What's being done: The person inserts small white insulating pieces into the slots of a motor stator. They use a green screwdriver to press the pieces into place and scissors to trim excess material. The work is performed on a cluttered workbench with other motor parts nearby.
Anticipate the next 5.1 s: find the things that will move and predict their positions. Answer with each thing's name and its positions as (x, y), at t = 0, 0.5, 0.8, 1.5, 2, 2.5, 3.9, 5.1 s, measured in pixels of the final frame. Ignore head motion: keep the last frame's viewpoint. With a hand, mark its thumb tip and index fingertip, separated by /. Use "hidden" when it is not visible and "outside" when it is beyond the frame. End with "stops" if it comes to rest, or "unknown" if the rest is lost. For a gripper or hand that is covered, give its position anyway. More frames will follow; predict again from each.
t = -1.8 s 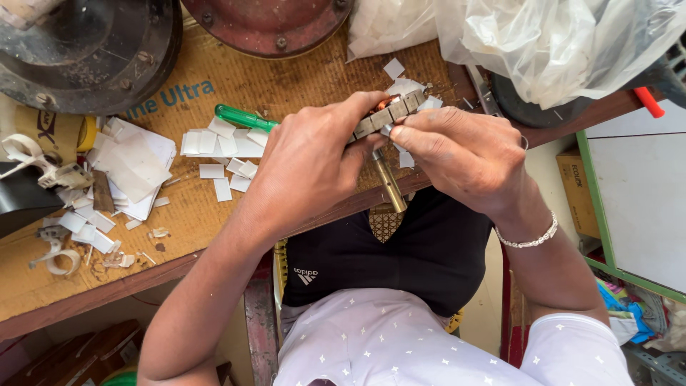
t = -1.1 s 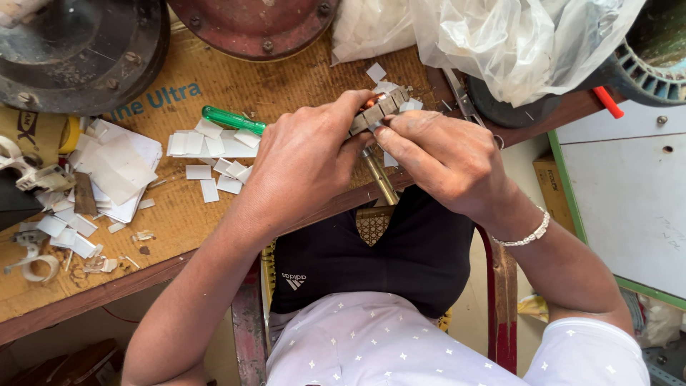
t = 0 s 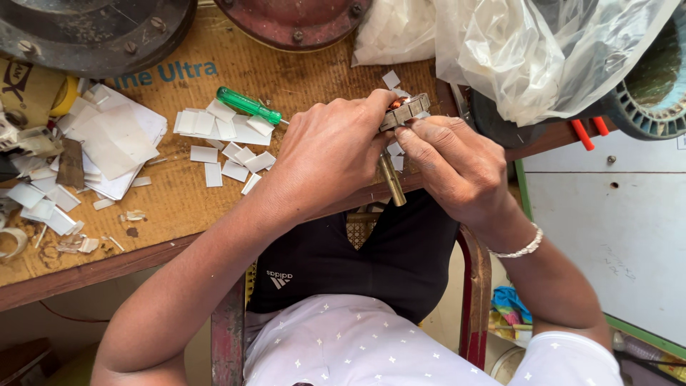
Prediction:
motor stator with copper coils and shaft: (403, 113) (400, 108) (395, 112) (377, 162) (378, 162) (379, 164) (385, 152) (366, 95)
left hand: (385, 135)/(386, 104) (381, 132)/(385, 98) (378, 134)/(389, 98) (379, 195)/(376, 146) (383, 192)/(366, 161) (385, 197)/(364, 168) (380, 174)/(373, 153) (358, 110)/(377, 69)
right hand: (411, 147)/(405, 128) (411, 130)/(401, 119) (404, 134)/(396, 125) (381, 186)/(394, 147) (387, 193)/(396, 151) (389, 194)/(396, 157) (392, 177)/(406, 143) (374, 118)/(375, 97)

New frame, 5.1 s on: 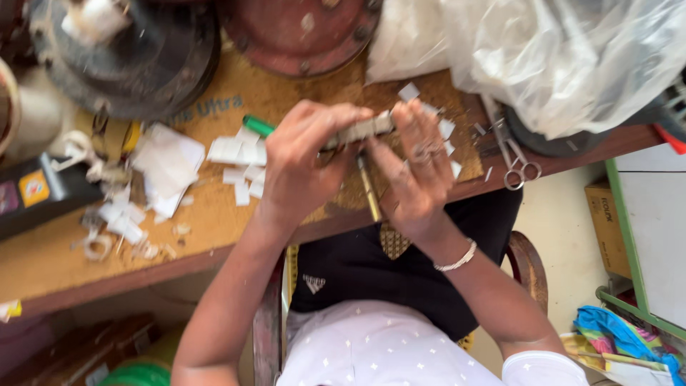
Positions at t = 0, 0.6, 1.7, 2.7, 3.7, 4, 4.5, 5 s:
motor stator with copper coils and shaft: (358, 131) (230, 107) (324, 140) (343, 144) (346, 141) (348, 141) (348, 139) (339, 144)
green screwdriver: (258, 127) (258, 127) (436, 158) (377, 181) (374, 186) (370, 193) (374, 188) (373, 170)
left hand: (356, 142)/(362, 110) (250, 127)/(203, 104) (321, 157)/(317, 136) (338, 173)/(341, 145) (342, 172)/(354, 130) (348, 166)/(356, 124) (354, 163)/(338, 121) (345, 164)/(333, 134)
right hand: (373, 148)/(366, 132) (342, 198)/(327, 178) (420, 153)/(430, 140) (367, 182)/(366, 158) (361, 174)/(360, 161) (359, 184)/(354, 166) (359, 174)/(355, 158) (381, 169)/(367, 155)

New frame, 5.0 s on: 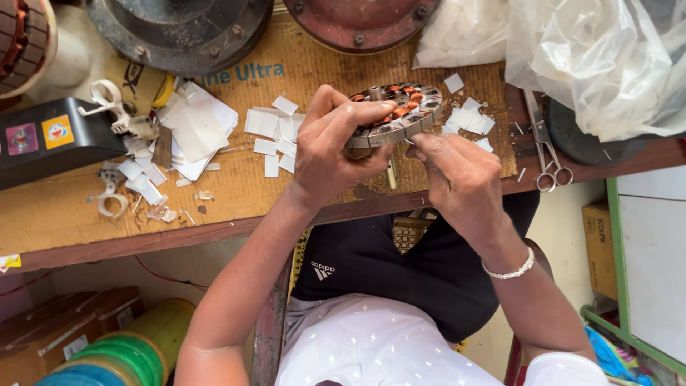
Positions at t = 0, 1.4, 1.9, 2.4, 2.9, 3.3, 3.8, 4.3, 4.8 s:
green screwdriver: (420, 149) (453, 192) (486, 157) (534, 189) (564, 195) (534, 206) (498, 177) (494, 167) (470, 195)
left hand: (389, 139)/(388, 103) (392, 141)/(387, 124) (389, 140)/(380, 99) (384, 146)/(384, 101) (369, 145)/(388, 99) (382, 144)/(394, 108) (394, 147)/(399, 111) (397, 151)/(406, 111) (392, 149)/(412, 111)
right hand: (424, 149)/(415, 132) (455, 170)/(438, 156) (535, 142)/(522, 117) (526, 206)/(559, 174) (564, 204)/(584, 199) (529, 220)/(552, 193) (474, 180)/(513, 165) (465, 163)/(501, 153) (436, 181)/(466, 173)

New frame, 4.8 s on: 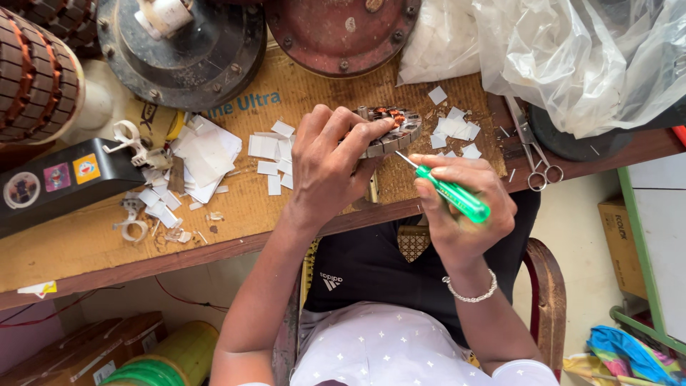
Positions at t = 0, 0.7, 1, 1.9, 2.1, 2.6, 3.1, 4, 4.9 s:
motor stator with copper coils and shaft: (381, 132) (382, 132) (378, 136) (360, 146) (360, 145) (360, 142) (364, 140) stops
green screwdriver: (445, 189) (448, 186) (488, 168) (510, 186) (497, 151) (417, 170) (423, 147) hidden (483, 174)
left hand: (378, 157)/(388, 122) (379, 157)/(389, 122) (381, 155)/(387, 123) (340, 178)/(352, 142) (336, 179)/(350, 141) (364, 171)/(360, 135) (349, 167)/(364, 136) (370, 153)/(358, 129) (367, 161)/(352, 124)
right hand: (414, 179)/(439, 170) (418, 173)/(441, 167) (475, 167)/(487, 153) (502, 199)/(490, 161) (501, 192)/(505, 158) (417, 175)/(389, 166) (416, 151)/(392, 148) (407, 140)/(401, 127) (484, 184)/(484, 162)

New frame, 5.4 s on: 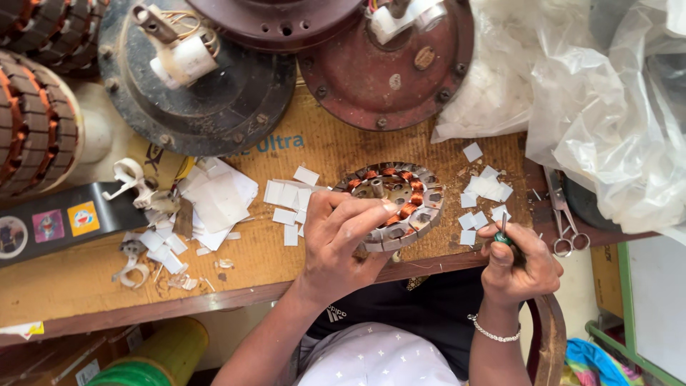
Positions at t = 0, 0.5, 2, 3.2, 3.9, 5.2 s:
motor stator with copper coils and shaft: (390, 206) (399, 206) (429, 191) (419, 204) (414, 201) (417, 197)
green screwdriver: (503, 237) (509, 235) hidden (501, 245) (464, 266) (475, 254)
left hand: (400, 239)/(387, 211) (383, 233)/(390, 216) (399, 207)/(415, 190) (412, 246)/(440, 220) (399, 228)/(432, 212) (398, 217)/(426, 208)
right hand: (498, 244)/(505, 221) (520, 244)/(511, 219) (558, 260)/(566, 247) (480, 273)/(596, 258) (450, 292)/(467, 286) (438, 280)/(454, 276)

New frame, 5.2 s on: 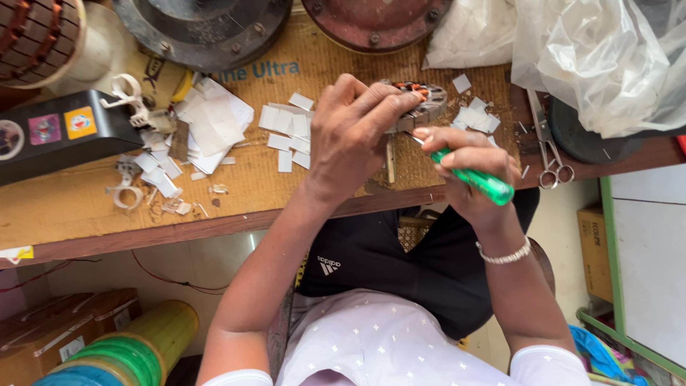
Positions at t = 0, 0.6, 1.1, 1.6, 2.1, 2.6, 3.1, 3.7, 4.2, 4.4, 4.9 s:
motor stator with copper coils and shaft: (407, 108) (403, 109) (397, 114) (395, 118) (407, 101) (396, 106) stops
green screwdriver: (467, 173) (460, 99) (407, 83) stops
steel scissors: (544, 139) (544, 139) (544, 139) (544, 139) (544, 139) (565, 149) (567, 171) (585, 246) (506, 224) (495, 226) (471, 244)
small white insulating piece: hidden hidden hidden hidden hidden (465, 170) (460, 168) (463, 205) (482, 213) (491, 222) (489, 201)
left hand: (389, 121)/(414, 93) (387, 142)/(415, 97) (383, 140)/(399, 92) (376, 138)/(398, 96) (404, 134)/(417, 76) (455, 213)/(467, 171) (452, 207)/(466, 165) (462, 210)/(477, 204) (484, 220)/(502, 209) (498, 218)/(503, 213) (500, 198)/(499, 196)
right hand: (428, 164)/(443, 157) (447, 109)/(465, 93) (419, 141)/(420, 80) (414, 131)/(398, 81) (431, 152)/(455, 82) (567, 177)/(592, 170) (561, 209)/(594, 175) (513, 245)/(518, 224) (473, 256)/(473, 236) (464, 268)/(464, 243) (453, 300)/(442, 254)

